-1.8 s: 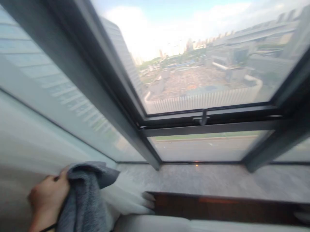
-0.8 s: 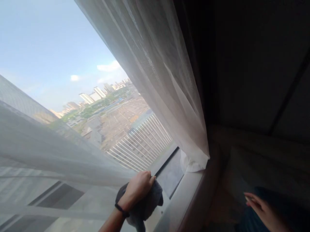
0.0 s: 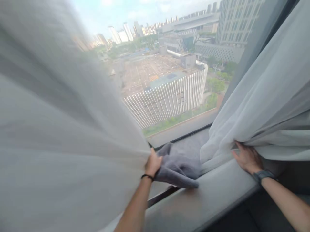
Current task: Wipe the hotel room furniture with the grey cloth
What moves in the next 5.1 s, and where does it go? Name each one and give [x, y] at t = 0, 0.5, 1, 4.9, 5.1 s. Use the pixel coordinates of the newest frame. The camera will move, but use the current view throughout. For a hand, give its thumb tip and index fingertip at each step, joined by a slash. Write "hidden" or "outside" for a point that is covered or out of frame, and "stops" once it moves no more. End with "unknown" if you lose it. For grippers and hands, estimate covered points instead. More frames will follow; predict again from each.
grey cloth: [175, 169] [170, 161] hidden hidden hidden
white sheer curtain: [266, 103] [211, 132] [217, 137] hidden hidden
left hand: [172, 161]/[166, 150] [186, 161]/[186, 155] unknown
right hand: [232, 153]/[233, 145] [228, 157]/[233, 160] [227, 158]/[229, 156] outside unknown

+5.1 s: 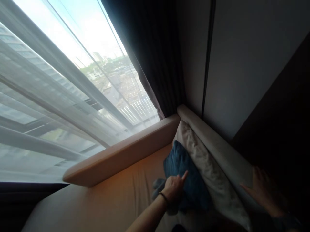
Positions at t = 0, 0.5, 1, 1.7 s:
grey cloth: [161, 191] [121, 213] [129, 198] [168, 188]
blue cushion: [186, 177] [156, 192] [151, 182] [182, 175]
beige pillow: [211, 171] [197, 167] [185, 172] [204, 164]
left hand: [180, 189]/[186, 173] [135, 196]/[139, 195] [142, 182]/[146, 182] [184, 182]/[185, 181]
right hand: [240, 180]/[251, 167] [204, 169]/[209, 165] [200, 163]/[200, 162] [215, 164]/[218, 162]

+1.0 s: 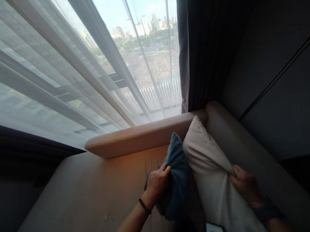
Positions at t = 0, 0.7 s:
grey cloth: [151, 187] [189, 188]
blue cushion: [174, 177] [207, 178]
beige pillow: [213, 177] [230, 172]
left hand: [165, 174]/[168, 174] [209, 186]/[209, 185]
right hand: [232, 172]/[230, 171] [244, 177]/[246, 175]

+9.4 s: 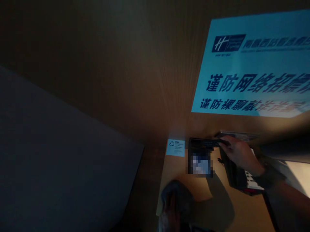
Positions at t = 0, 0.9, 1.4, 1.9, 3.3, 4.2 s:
grey cloth: hidden [182, 173] [187, 173] hidden [178, 179] [169, 208]
black remote control: [213, 142] [200, 148] hidden hidden hidden [225, 177]
right hand: [221, 145]/[219, 142] [206, 154]/[206, 153] [208, 162]/[207, 161] [209, 162]/[208, 161] [208, 155]/[209, 155] [220, 155]/[220, 156]

